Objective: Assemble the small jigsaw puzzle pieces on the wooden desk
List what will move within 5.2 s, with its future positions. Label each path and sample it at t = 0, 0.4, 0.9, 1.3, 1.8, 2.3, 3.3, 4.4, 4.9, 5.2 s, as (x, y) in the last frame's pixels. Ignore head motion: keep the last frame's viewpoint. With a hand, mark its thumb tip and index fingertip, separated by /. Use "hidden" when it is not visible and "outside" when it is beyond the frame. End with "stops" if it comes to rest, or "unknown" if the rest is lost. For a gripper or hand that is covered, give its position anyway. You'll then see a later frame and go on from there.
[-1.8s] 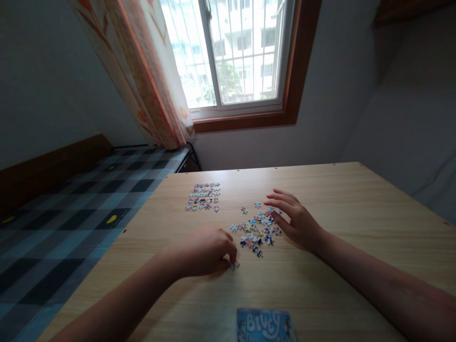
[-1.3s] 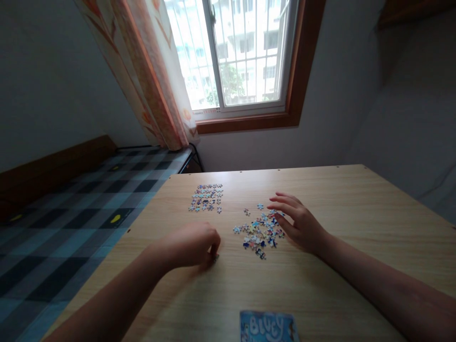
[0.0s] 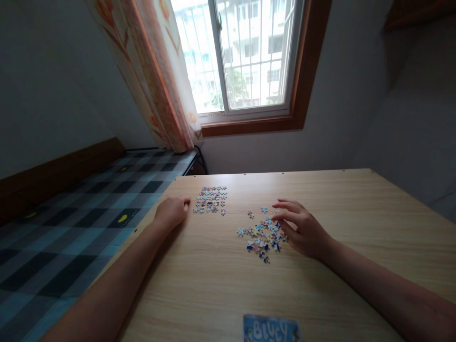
small multicolored jigsaw piece: (188, 203) (195, 193) (199, 189) stops
light blue jigsaw piece: (264, 209) (264, 209) (264, 209) (264, 209) (264, 209) (264, 209) (264, 209) (263, 209) (266, 193) (267, 192)
left hand: (188, 204)/(192, 204) (187, 198)/(194, 193) (191, 194)/(197, 189) (191, 194)/(197, 188) (221, 204)/(220, 206) (224, 212)/(222, 211) (248, 222)/(238, 229) (258, 233)/(255, 209) (255, 231)/(257, 214) (254, 231)/(256, 217)
right hand: (279, 221)/(272, 221) (279, 221)/(272, 223) (279, 221)/(271, 223) (280, 221)/(272, 223) (280, 220)/(272, 222) (280, 220)/(272, 222) (283, 214)/(276, 214) (272, 208)/(264, 209) (270, 190)/(266, 194) (270, 191)/(266, 195)

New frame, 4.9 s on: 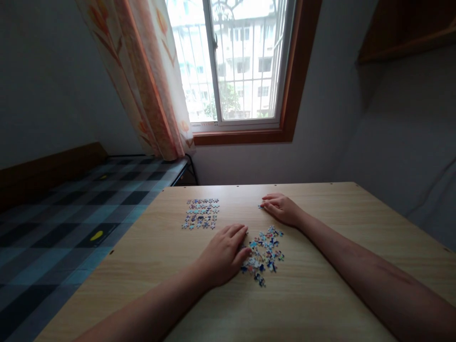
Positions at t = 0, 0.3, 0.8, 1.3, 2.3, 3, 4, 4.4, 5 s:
brownish patterned jigsaw piece: (246, 231) (246, 231) (246, 231) (246, 231) (253, 225) (259, 219) (259, 218) (259, 217) hidden
left hand: (249, 249)/(252, 229) (248, 249)/(251, 232) (242, 240)/(248, 235) (247, 245)/(251, 234) stops
right hand: (264, 203)/(260, 207) (264, 204)/(260, 208) (266, 203)/(262, 207) (263, 211)/(258, 212) (255, 225)/(257, 234) (257, 216)/(265, 227) (256, 215)/(261, 222) stops

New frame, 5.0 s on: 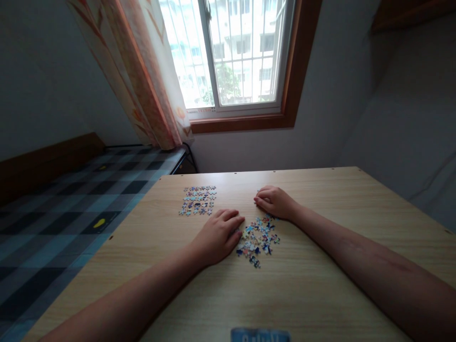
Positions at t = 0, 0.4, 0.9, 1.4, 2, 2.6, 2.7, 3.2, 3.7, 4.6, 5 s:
right hand: (255, 199)/(258, 207) (255, 200)/(257, 206) (255, 200)/(257, 206) (256, 198)/(259, 206) (257, 194)/(254, 199) (257, 193)/(253, 191) (257, 194)/(252, 192) (258, 191)/(253, 189) (258, 191)/(257, 200) (259, 192)/(254, 193) (259, 193)/(254, 193)

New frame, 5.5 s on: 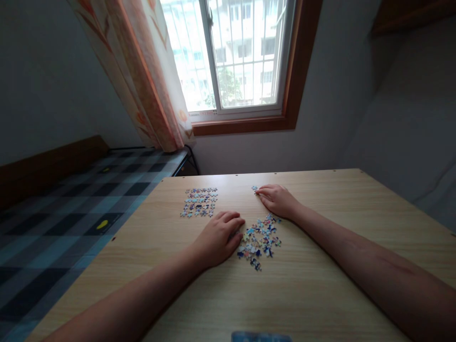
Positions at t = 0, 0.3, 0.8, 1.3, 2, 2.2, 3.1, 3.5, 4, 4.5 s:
right hand: (260, 197)/(255, 195) (260, 197)/(255, 195) (261, 197)/(255, 195) (261, 197)/(255, 195) (261, 197)/(255, 195) (261, 197)/(255, 195) (260, 196)/(257, 191) (258, 194)/(254, 190) (256, 194)/(252, 189) (269, 187)/(269, 190)

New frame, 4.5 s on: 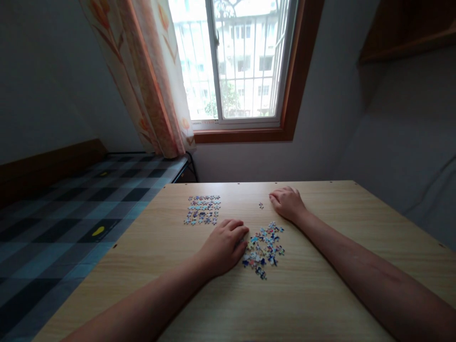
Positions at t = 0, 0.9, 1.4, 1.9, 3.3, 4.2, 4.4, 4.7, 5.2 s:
brownish patterned jigsaw piece: (261, 205) (261, 205) (261, 205) (269, 203) (272, 191) hidden hidden hidden (272, 190)
right hand: (271, 196)/(270, 198) (269, 198)/(267, 191) (269, 199)/(263, 192) (269, 201)/(268, 202) (275, 195)/(271, 191) (268, 202)/(265, 190) (266, 206)/(262, 191) (265, 212)/(259, 197) (264, 215)/(258, 203)

